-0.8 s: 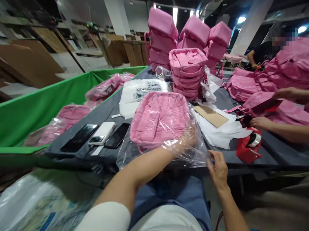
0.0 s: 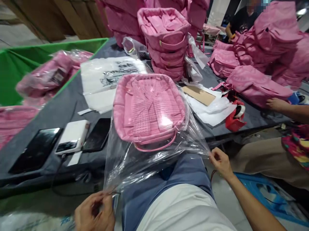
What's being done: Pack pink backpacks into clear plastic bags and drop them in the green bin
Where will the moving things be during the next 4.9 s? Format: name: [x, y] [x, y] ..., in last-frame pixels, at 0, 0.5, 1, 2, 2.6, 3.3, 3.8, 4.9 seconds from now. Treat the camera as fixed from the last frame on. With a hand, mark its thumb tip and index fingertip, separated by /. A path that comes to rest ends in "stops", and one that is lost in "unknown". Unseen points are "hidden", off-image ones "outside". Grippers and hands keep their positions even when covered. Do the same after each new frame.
clear plastic bag: [152, 132] [156, 129] [158, 127] [154, 119] [153, 116] [149, 115] stops
left hand: [109, 192]/[102, 196] [110, 172]/[115, 173] [100, 170]/[107, 165] [117, 153]/[112, 145] [143, 138]/[141, 144] [146, 137]/[142, 142] [148, 136]/[144, 141] [145, 135]/[138, 145]
right hand: [208, 150]/[214, 157] [210, 142]/[207, 145] unknown

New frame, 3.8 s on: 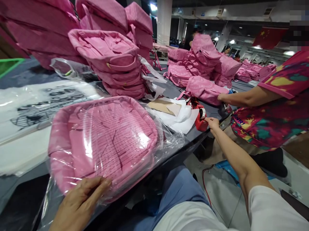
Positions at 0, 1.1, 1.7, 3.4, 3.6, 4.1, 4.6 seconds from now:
clear plastic bag: [110, 149] [127, 144] [126, 144] [110, 150] [132, 139] [138, 132] [136, 135]
left hand: [112, 178]/[109, 184] [110, 176]/[102, 193] [111, 175]/[104, 193] [68, 199]/[75, 195] [78, 193]/[78, 194] [81, 189]/[80, 191] [81, 190]/[81, 192]
right hand: [204, 116]/[207, 119] [138, 159]/[141, 156] [136, 165]/[141, 157] [199, 122]/[206, 130] [191, 119]/[197, 127] [96, 181]/[98, 168] [88, 200]/[99, 187]

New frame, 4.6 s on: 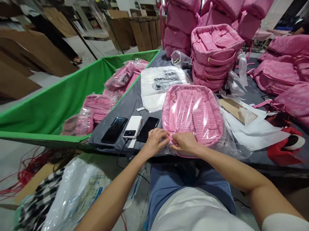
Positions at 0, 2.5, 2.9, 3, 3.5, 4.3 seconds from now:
clear plastic bag: [193, 122] [89, 113] stops
pink backpack: [216, 44] [216, 52] [194, 138] [192, 145] [195, 141] [189, 130]
left hand: [170, 139]/[169, 140] [176, 130]/[177, 125] [169, 129]/[167, 125] [165, 135]/[163, 129] [196, 124]/[192, 111] [193, 121]/[190, 109]
right hand: [170, 147]/[175, 143] [218, 68]/[223, 66] [190, 182]/[190, 171] [186, 166]/[184, 157] [191, 103]/[190, 104] [167, 89]/[168, 91]

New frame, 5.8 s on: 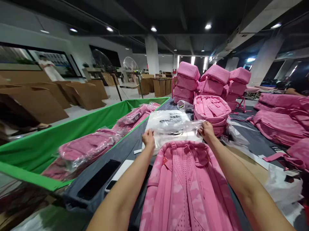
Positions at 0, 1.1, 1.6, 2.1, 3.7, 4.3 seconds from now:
pink backpack: [186, 192] [186, 192] [186, 192] [194, 213] [188, 167] [189, 167]
clear plastic bag: [174, 128] [174, 130] [177, 132] [180, 137] [188, 168] [183, 189]
left hand: [152, 128]/[153, 130] [160, 139]/[159, 140] [160, 153]/[159, 151] [162, 150]/[165, 155] [163, 204]/[163, 205] outside
right hand: [198, 120]/[199, 121] [209, 158]/[208, 159] [208, 158]/[206, 156] [217, 153]/[214, 155] [228, 211]/[228, 217] outside

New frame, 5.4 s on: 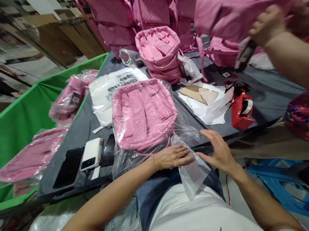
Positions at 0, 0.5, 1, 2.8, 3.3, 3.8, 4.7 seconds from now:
clear plastic bag: [147, 130] [152, 118] [153, 128] [156, 130] [155, 129] [156, 128] [149, 127]
left hand: [184, 160]/[192, 157] [185, 121]/[187, 118] [190, 130]/[187, 120] [121, 174]/[125, 176] [112, 180]/[113, 174] [113, 182]/[116, 174] [100, 175]/[106, 174]
right hand: [195, 151]/[193, 136] [192, 105]/[187, 105] [205, 132]/[202, 129] [197, 135]/[203, 138] [196, 131]/[202, 135] unknown

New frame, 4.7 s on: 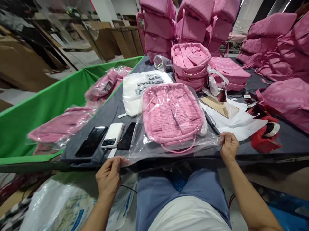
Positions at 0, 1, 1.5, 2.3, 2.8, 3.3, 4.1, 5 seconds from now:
clear plastic bag: [172, 124] [173, 122] [172, 120] [169, 121] [165, 118] [165, 119] [168, 118] [169, 119]
left hand: [120, 156]/[123, 158] [171, 148]/[170, 151] [171, 139]/[168, 143] [170, 137]/[168, 145] [171, 138]/[167, 147] [171, 138]/[168, 146] [171, 135]/[165, 145] [171, 140]/[169, 137]
right hand: [227, 132]/[220, 136] [222, 128]/[216, 133] [214, 124]/[216, 129] [214, 126]/[218, 131] [274, 139]/[277, 144] [274, 134]/[277, 141] [201, 139]/[209, 141] [188, 142]/[190, 135]

